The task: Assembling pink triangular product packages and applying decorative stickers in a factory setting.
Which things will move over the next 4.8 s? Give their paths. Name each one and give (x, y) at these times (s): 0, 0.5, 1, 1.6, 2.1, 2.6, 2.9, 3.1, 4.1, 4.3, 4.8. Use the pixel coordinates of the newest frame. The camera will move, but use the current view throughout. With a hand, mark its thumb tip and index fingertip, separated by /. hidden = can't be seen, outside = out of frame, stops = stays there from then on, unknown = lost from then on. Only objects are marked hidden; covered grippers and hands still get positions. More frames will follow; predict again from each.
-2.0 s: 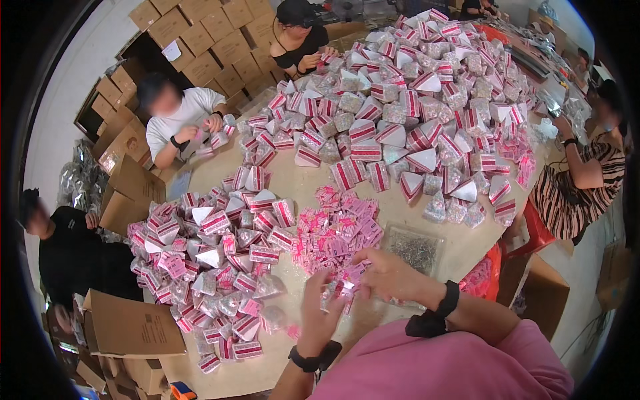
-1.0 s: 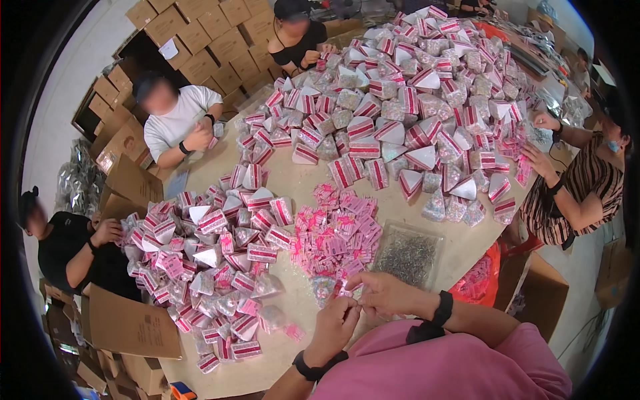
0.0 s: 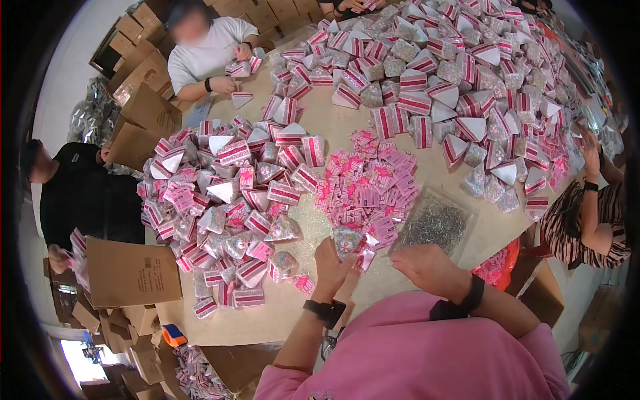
triangular cake-slice package with sprinkles: (346, 242) (342, 239) (344, 223) (345, 221) (348, 218) (347, 219) (343, 222) (341, 224) (350, 223) stops
left hand: (351, 256)/(334, 239) (351, 250)/(338, 231) (346, 249)/(335, 216) (356, 248)/(324, 214) (363, 246)/(315, 217) (366, 247)/(312, 220) (364, 250)/(303, 225) (364, 249)/(303, 228) (372, 243)/(327, 223) (371, 241)/(327, 223) (372, 238)/(331, 218)
right hand: (399, 266)/(399, 262) (398, 256)/(392, 256) (389, 263)/(383, 249) (391, 257)/(388, 246) (386, 251)/(385, 246) (387, 249)/(389, 243) (386, 249)/(390, 241) (386, 247)/(393, 239) (393, 238)/(396, 232) (393, 234)/(398, 230) (390, 233)/(395, 228)

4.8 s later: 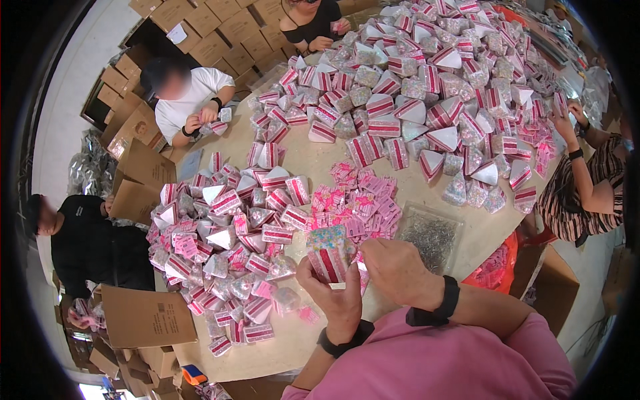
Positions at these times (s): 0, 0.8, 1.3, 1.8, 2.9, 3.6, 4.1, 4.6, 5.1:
triangular cake-slice package with sprinkles: (328, 254) (335, 248) (335, 252) (340, 257) (339, 257) (340, 258) (340, 260) (345, 261) (319, 270)
left hand: (353, 267)/(312, 256) (359, 262)/(320, 243) (357, 265)/(323, 249) (359, 269)/(326, 253) (360, 271)/(327, 256) (361, 275)/(326, 259) (361, 276)/(326, 260) (363, 275)/(337, 259) (325, 282)/(315, 275)

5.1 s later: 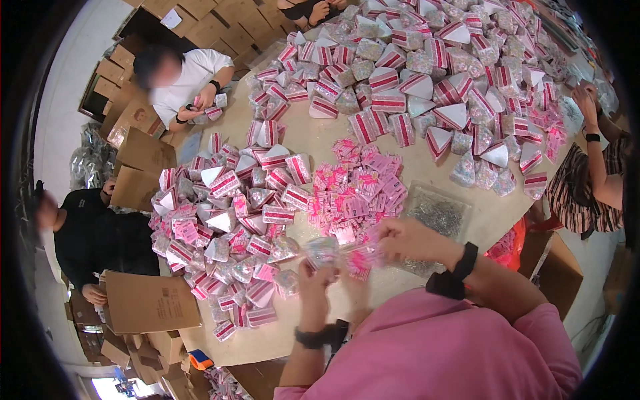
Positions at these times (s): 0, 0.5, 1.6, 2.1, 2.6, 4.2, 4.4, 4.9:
triangular cake-slice package with sprinkles: (321, 253) (245, 255) stops
small pink tag: (358, 264) (361, 265) (361, 264) (366, 264) (367, 267) (379, 274) (385, 272) (393, 277)
left hand: (327, 265)/(317, 257) (357, 280)/(344, 264) (355, 268)/(355, 270) (360, 267)/(360, 267) (360, 268)/(361, 269) (364, 258)/(370, 259) (381, 255)/(388, 252) (392, 251)/(397, 255)
right hand: (382, 244)/(388, 244) (424, 251)/(421, 242) (426, 253)/(424, 247) (431, 248)/(428, 242) (428, 249)/(425, 245) (418, 230)/(418, 226) (417, 232)/(417, 226) (413, 238)/(410, 230)

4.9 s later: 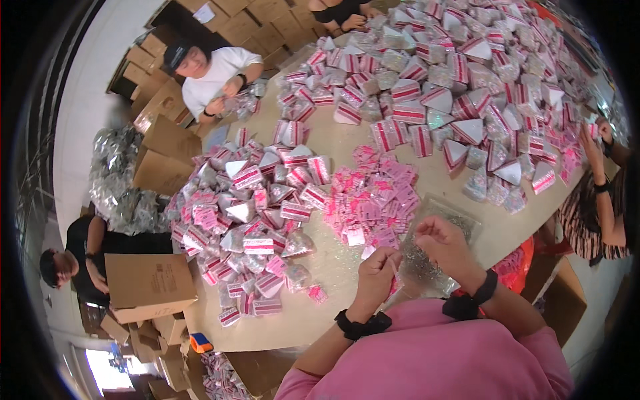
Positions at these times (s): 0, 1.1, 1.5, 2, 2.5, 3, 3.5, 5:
small pink tag: (394, 278) (393, 258) (389, 255) (393, 254) (405, 267) (414, 278) (422, 286) hidden
left hand: (397, 254)/(401, 259) (392, 249)/(395, 248) (391, 257)/(387, 244) (395, 260)/(384, 245) (393, 257)/(391, 255) (396, 267)/(398, 248) (387, 277)/(386, 272) (388, 139)/(374, 120)
right hand: (417, 243)/(415, 235) (400, 250)/(399, 251) (400, 242)/(399, 248) (402, 237)/(401, 242) (397, 246)/(397, 253) (395, 266)/(396, 271) (396, 271)/(397, 276) (442, 242)/(439, 245)

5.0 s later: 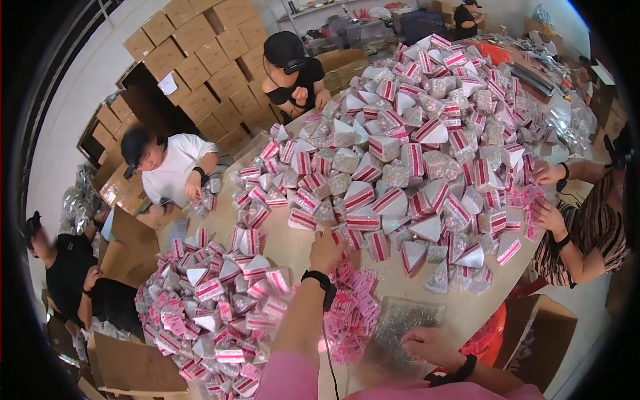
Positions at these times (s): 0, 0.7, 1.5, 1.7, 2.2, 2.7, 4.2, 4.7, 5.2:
triangular cake-slice package with sprinkles: (336, 238) (308, 271) (298, 369) (315, 371) (311, 379) (301, 380) (311, 374) (257, 366) hidden
small pink tag: hidden hidden (374, 399) outside hidden hidden hidden (287, 355) hidden
left hand: (344, 244)/(328, 225) (304, 275)/(296, 260) (262, 365)/(282, 350) (294, 371)/(306, 355) (309, 391)/(307, 355) (316, 388)/(290, 356) (326, 382)/(305, 362) (262, 368)/(245, 353) (264, 397)/(263, 391)
right hand: (405, 346)/(403, 347) (397, 348)/(394, 347) (354, 389)/(353, 388) (347, 393)/(346, 392) (338, 392)/(333, 388) (330, 393)/(325, 386) (332, 382)/(330, 373) (340, 375)/(344, 369) (364, 386)/(366, 383)

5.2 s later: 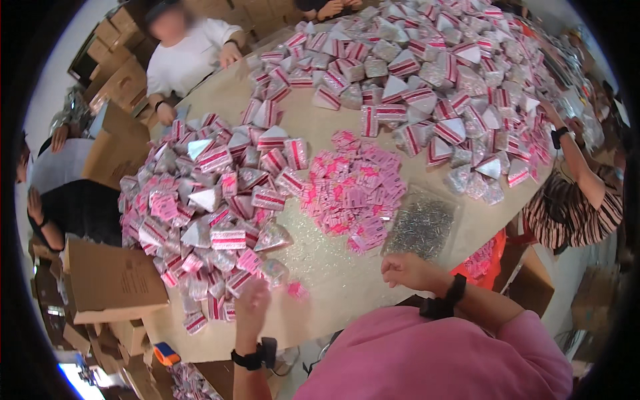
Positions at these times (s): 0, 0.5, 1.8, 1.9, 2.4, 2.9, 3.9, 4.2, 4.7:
clear tray of metal pins: (421, 227) (421, 227) (370, 267) (367, 258) (358, 239) (349, 240) (386, 250) stops
left hand: (265, 294)/(263, 286) (360, 269)/(358, 243) (330, 211)/(315, 188) (328, 211)/(313, 188) (331, 264)/(317, 239) (315, 261)/(303, 233) (391, 302)/(381, 280) (422, 308)/(420, 292) (419, 271)/(416, 265)
right hand: (386, 276)/(387, 275) (451, 238)/(461, 236) (406, 273)/(406, 268) (400, 265)/(400, 260) (384, 248)/(387, 248) (433, 312)/(430, 313) (468, 298)/(466, 299) (463, 277)/(467, 277) (452, 277)/(450, 271)

